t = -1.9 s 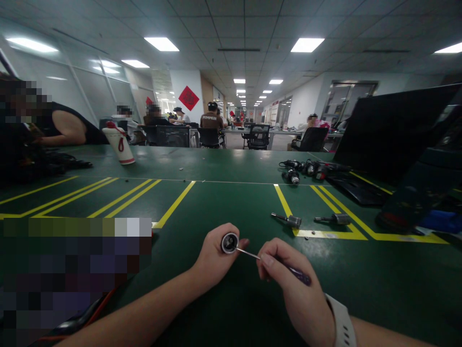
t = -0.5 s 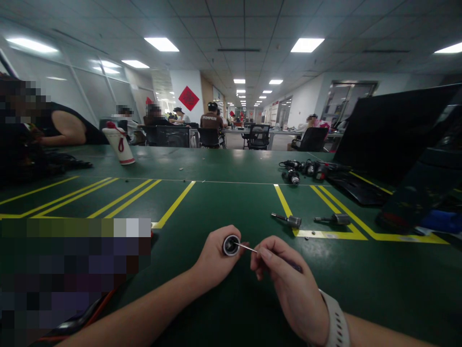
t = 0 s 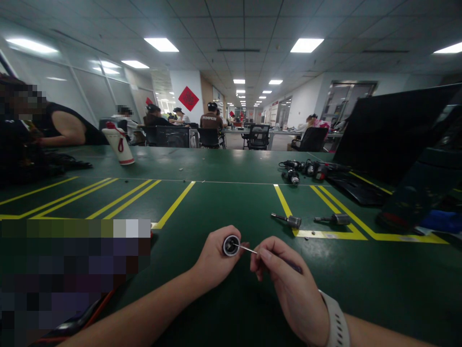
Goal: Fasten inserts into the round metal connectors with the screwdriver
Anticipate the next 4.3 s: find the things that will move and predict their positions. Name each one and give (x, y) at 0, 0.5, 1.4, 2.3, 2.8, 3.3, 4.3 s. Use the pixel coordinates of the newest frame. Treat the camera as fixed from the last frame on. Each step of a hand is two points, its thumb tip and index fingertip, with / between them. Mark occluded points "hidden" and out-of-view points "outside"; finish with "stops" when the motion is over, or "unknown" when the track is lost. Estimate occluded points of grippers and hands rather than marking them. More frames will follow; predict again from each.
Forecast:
purple-handled screwdriver: (273, 258) (280, 262) (280, 268) (278, 258) (274, 254) (276, 251) (266, 245)
round metal connector: (232, 246) (235, 253) (239, 258) (235, 251) (234, 252) (232, 247) (237, 252)
left hand: (246, 245)/(238, 250) (248, 254)/(242, 258) (249, 261)/(246, 262) (247, 254)/(241, 257) (248, 254)/(241, 257) (250, 249)/(240, 253) (248, 255)/(245, 254)
right hand: (259, 249)/(256, 263) (264, 247)/(265, 273) (265, 246)/(269, 279) (265, 238)/(265, 267) (267, 232)/(266, 257) (271, 232)/(270, 257) (255, 245)/(254, 250)

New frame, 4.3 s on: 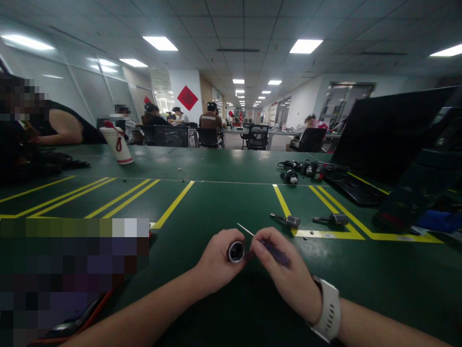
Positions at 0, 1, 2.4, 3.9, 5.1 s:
purple-handled screwdriver: (266, 245) (308, 197) (334, 206) (297, 252) (271, 241)
round metal connector: (236, 252) (294, 197) (317, 207) stops
round metal connector: (334, 220) hidden hidden (246, 255) (269, 267)
left hand: (248, 255)/(244, 253) (248, 254)/(249, 218) (250, 254)/(254, 228) (250, 269)/(254, 249) (266, 301)/(275, 299)
right hand: (255, 244)/(253, 250) (295, 203)/(299, 198) (325, 201)/(326, 207) (283, 242)/(281, 261) (261, 240)/(260, 241)

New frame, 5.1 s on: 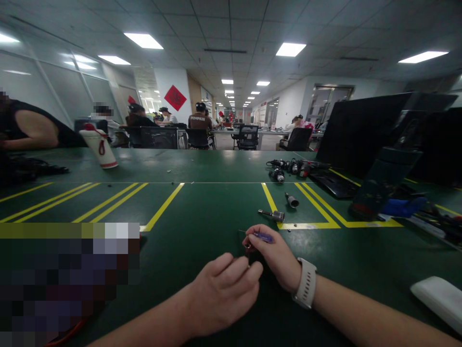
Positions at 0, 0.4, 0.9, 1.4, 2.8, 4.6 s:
purple-handled screwdriver: (256, 235) (262, 252) (259, 289) (290, 280) (293, 285) outside
round metal connector: (253, 256) (247, 296) (217, 278) (215, 278) (231, 301) (231, 301)
left hand: (250, 287)/(259, 286) (259, 332)/(264, 322) (210, 276)/(231, 273) (226, 288)/(229, 261) (237, 316)/(241, 279) (240, 323)/(242, 280)
right hand: (247, 234)/(247, 236) (254, 254)/(248, 256) (246, 297)/(239, 287) (277, 262)/(277, 287) (287, 271)/(281, 290) (264, 344)/(250, 343)

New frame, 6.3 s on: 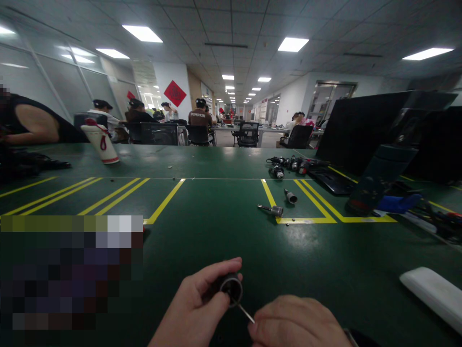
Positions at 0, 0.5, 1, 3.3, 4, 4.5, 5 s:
purple-handled screwdriver: hidden hidden (297, 335) hidden (258, 329) (278, 328) (284, 304)
round metal connector: (230, 288) (230, 291) (222, 277) (227, 289) (217, 261) (223, 266) (229, 278)
left hand: (234, 288)/(243, 264) (237, 283)/(245, 268) (230, 274)/(237, 255) (235, 280)/(241, 270) (224, 260)/(226, 245) (231, 266)/(229, 251) (234, 280)/(238, 261)

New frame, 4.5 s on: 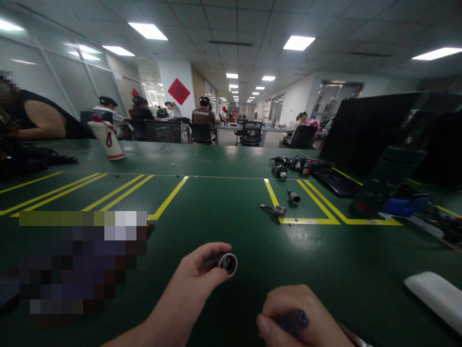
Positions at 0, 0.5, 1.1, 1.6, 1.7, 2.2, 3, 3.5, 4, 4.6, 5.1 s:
purple-handled screwdriver: (282, 325) (288, 302) (267, 313) (268, 315) (268, 315) (268, 313) (283, 295) (275, 316) (266, 314) (272, 313) (272, 314)
round metal connector: (227, 263) (232, 275) (232, 281) (233, 282) (233, 282) (235, 280) (231, 275) (232, 274) (232, 274) (235, 281) (234, 283)
left hand: (235, 263)/(233, 248) (238, 277)/(241, 258) (240, 274)/(244, 260) (239, 276)/(245, 260) (239, 276)/(245, 260) (239, 284)/(243, 258) (237, 275)/(240, 254) (236, 278)/(239, 253) (237, 277)/(242, 254) (240, 276)/(244, 257) (240, 277)/(245, 262)
right hand: (256, 317)/(262, 342) (275, 299)/(262, 307) (265, 314)/(251, 318) (265, 315)/(253, 320) (266, 316)/(253, 321) (263, 313)/(250, 318) (269, 294)/(256, 301) (266, 313)/(252, 322) (265, 320)/(252, 317) (268, 313)/(252, 314) (269, 311)/(250, 316)

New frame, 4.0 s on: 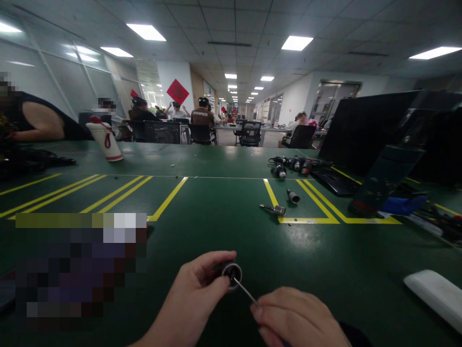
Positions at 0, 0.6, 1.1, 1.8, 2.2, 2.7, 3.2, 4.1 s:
purple-handled screwdriver: (266, 314) (272, 314) (271, 315) (268, 316) (267, 316) (281, 316) (274, 275) (268, 312)
round metal connector: (231, 275) (234, 281) (233, 283) (231, 283) (231, 285) (235, 281) stops
left hand: (237, 277)/(241, 254) (240, 277)/(244, 258) (240, 278)/(244, 262) (237, 276)/(243, 261) (238, 278)/(245, 264) (236, 284)/(243, 260) (234, 280)/(241, 257) (233, 277)/(238, 260)
right hand: (265, 321)/(251, 318) (267, 313)/(252, 315) (269, 312)/(249, 317) (267, 316)/(253, 319) (265, 314)/(252, 319) (264, 309)/(253, 321) (266, 264)/(261, 277) (265, 315)/(251, 318)

